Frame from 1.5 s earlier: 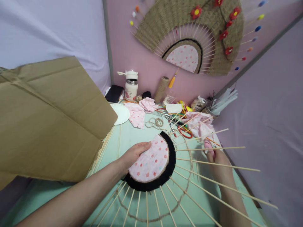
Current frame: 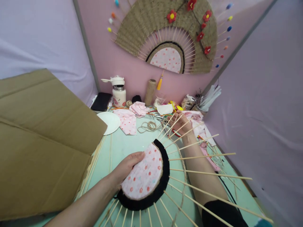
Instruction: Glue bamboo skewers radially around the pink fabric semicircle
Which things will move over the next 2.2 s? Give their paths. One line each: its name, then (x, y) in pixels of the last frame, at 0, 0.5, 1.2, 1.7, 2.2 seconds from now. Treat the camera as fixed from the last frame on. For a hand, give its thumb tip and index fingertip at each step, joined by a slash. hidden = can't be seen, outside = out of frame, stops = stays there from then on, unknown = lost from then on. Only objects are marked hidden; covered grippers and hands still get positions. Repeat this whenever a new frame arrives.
pink fabric semicircle fan with bamboo skewers: (146, 174) (148, 177) (147, 173) (142, 165) (143, 163)
left hand: (147, 155)/(149, 159) (150, 157)/(150, 164) (149, 154)/(148, 160) (143, 148)/(144, 151) (141, 146)/(143, 150)
right hand: (178, 114)/(177, 114) (166, 118)/(168, 119) (145, 127)/(148, 126) (163, 124)/(164, 124) (157, 128)/(159, 127)

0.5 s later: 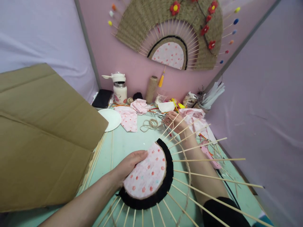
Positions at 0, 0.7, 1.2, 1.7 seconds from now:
pink fabric semicircle fan with bamboo skewers: (149, 173) (148, 169) (143, 161) (143, 159)
left hand: (151, 154)/(151, 160) (150, 150)/(149, 156) (143, 145)/(145, 148) (142, 143)/(144, 147)
right hand: (167, 115)/(169, 116) (146, 124)/(149, 123) (164, 122)/(165, 122) (158, 125)/(160, 124)

